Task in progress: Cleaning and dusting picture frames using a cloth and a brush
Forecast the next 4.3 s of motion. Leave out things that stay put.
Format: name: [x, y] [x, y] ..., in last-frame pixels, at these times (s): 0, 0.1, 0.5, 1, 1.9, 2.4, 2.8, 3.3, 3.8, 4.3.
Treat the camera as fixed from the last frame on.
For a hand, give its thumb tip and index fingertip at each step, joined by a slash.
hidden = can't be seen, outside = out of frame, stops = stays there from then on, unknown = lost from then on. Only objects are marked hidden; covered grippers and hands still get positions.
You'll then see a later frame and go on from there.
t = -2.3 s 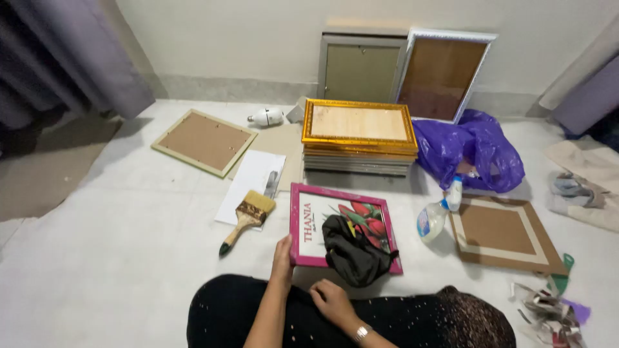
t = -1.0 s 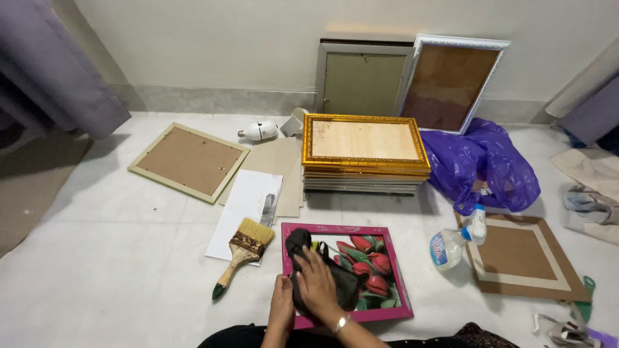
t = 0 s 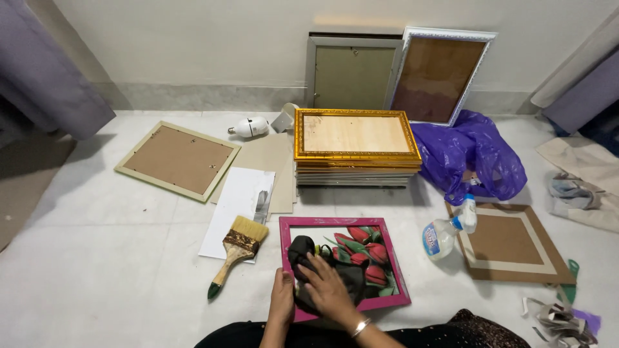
black cleaning cloth: [325, 277] [346, 273] [337, 279] [329, 266] [385, 251] [329, 280] [374, 277] [312, 244] [330, 283] [331, 241]
left hand: [285, 273]/[295, 275] [284, 272]/[295, 274] [281, 273]/[295, 273] [283, 271]/[298, 274] [292, 270]/[299, 272] [285, 272]/[297, 275] [277, 269]/[299, 264] [289, 272]/[296, 258] [298, 276]/[301, 271] [313, 277]/[304, 272]
right hand: [306, 286]/[300, 265] [327, 275]/[321, 260] [317, 285]/[313, 263] [309, 264]/[312, 241] [369, 242]/[370, 228] [309, 287]/[306, 265] [354, 276]/[358, 257] [287, 239]/[287, 219] [310, 292]/[307, 268] [315, 237]/[308, 218]

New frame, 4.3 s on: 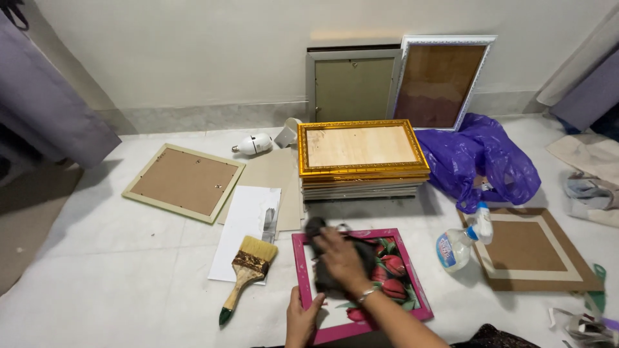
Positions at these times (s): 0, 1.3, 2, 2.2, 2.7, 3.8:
black cleaning cloth: [339, 260] [397, 298] [423, 305] [420, 295] [354, 261] [331, 277]
left hand: [322, 297]/[313, 292] [298, 290]/[309, 288] [305, 292]/[308, 290] [307, 293]/[304, 284] [303, 289]/[306, 281] [295, 289]/[306, 279]
right hand: [323, 256]/[315, 237] [375, 297]/[380, 276] [402, 303]/[410, 281] [396, 290]/[403, 271] [335, 255]/[340, 236] [308, 281]/[307, 258]

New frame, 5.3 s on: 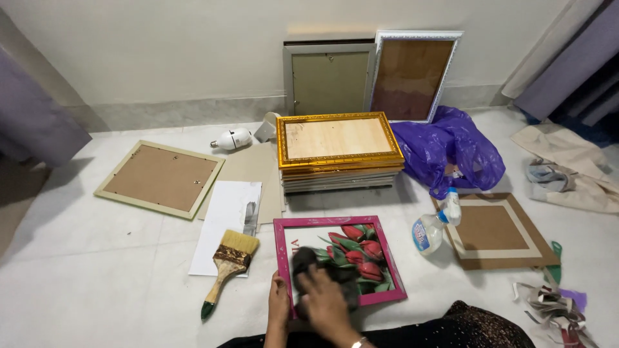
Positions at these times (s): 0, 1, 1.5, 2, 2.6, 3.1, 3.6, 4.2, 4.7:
black cleaning cloth: [324, 287] [388, 251] [312, 258] [364, 268] [311, 260] [329, 295] [330, 265] [356, 253] [374, 261]
left hand: [278, 278]/[283, 268] [292, 278]/[288, 269] [284, 279]/[289, 269] [272, 280]/[286, 269] [277, 282]/[290, 270] [291, 279]/[292, 280] [295, 278]/[293, 277] stops
right hand: [305, 299]/[303, 275] [366, 241]/[373, 227] [288, 259]/[291, 240] [339, 263]/[347, 246] [286, 262]/[286, 243] [308, 312]/[304, 289] [310, 270]/[309, 249] [334, 247]/[335, 230] [352, 254]/[354, 238]

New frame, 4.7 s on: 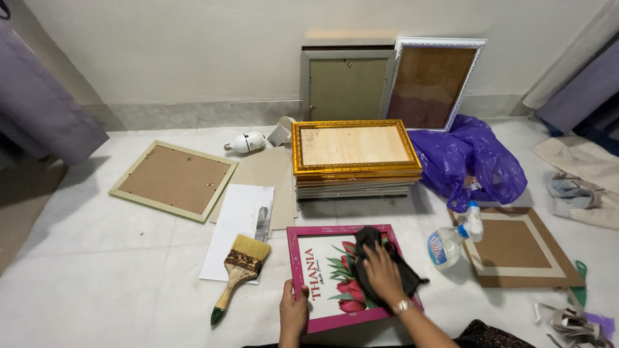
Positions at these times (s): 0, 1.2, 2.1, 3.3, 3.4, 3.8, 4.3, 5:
black cleaning cloth: [386, 270] [411, 300] [395, 267] [325, 282] [329, 280] [329, 280] [329, 280] [368, 281]
left hand: [306, 284]/[302, 282] [304, 283]/[304, 281] [297, 283]/[302, 281] [291, 286]/[298, 276] [291, 287]/[300, 277] [288, 281]/[298, 271] [294, 280]/[289, 275] [385, 293]/[377, 273]
right hand: [364, 262]/[366, 246] [387, 298]/[394, 277] [373, 256]/[383, 243] [330, 273]/[324, 256] [370, 265]/[364, 254] [422, 273]/[411, 266] [414, 275]/[402, 278] [418, 269]/[403, 264]

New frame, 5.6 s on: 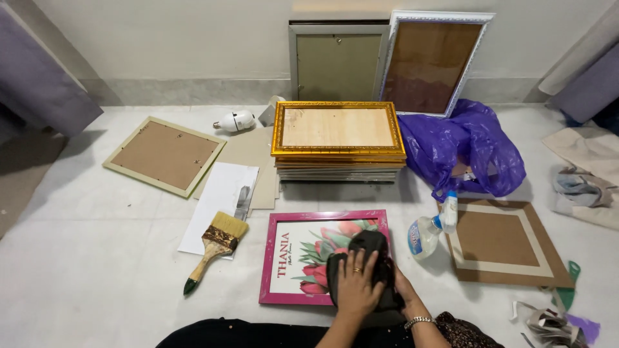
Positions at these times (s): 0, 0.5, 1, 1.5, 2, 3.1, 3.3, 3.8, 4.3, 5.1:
black cleaning cloth: [363, 272] [288, 272] [294, 259] [362, 254] [321, 248] [317, 244] [367, 257] [288, 270] [373, 279] [312, 234]
left hand: [382, 282]/[374, 251] [300, 271]/[280, 252] [305, 255]/[285, 235] [376, 257]/[372, 232] [334, 242]/[319, 226] [325, 239]/[314, 219] [382, 260]/[378, 234] [298, 270]/[286, 250] [389, 289]/[385, 258] [320, 235]/[315, 209]

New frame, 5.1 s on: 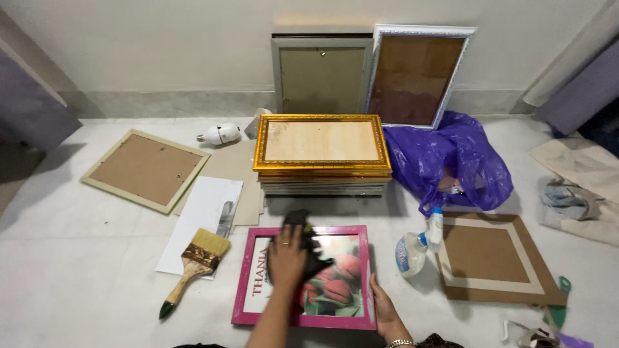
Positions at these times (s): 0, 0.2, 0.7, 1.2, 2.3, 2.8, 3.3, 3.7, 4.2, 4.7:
black cleaning cloth: [295, 250] [253, 263] [292, 294] [347, 288] [278, 267] [309, 256] [347, 283] [275, 288] [339, 262] [255, 258]
left hand: [303, 251]/[297, 225] [260, 264]/[251, 239] [303, 294]/[285, 275] [358, 298]/[360, 268] [288, 261]/[279, 244] [317, 245]/[300, 232] [361, 286]/[358, 265] [284, 288]/[277, 265] [355, 260]/[350, 235] [262, 251]/[247, 235]
right hand: [373, 275]/[359, 269] [371, 274]/[355, 274] [371, 268]/[346, 262] [379, 273]/[368, 284] [368, 274]/[354, 271] [362, 275]/[354, 269] [372, 271]/[352, 270] [362, 275]/[349, 272] [361, 284]/[352, 275] [361, 281]/[352, 277]

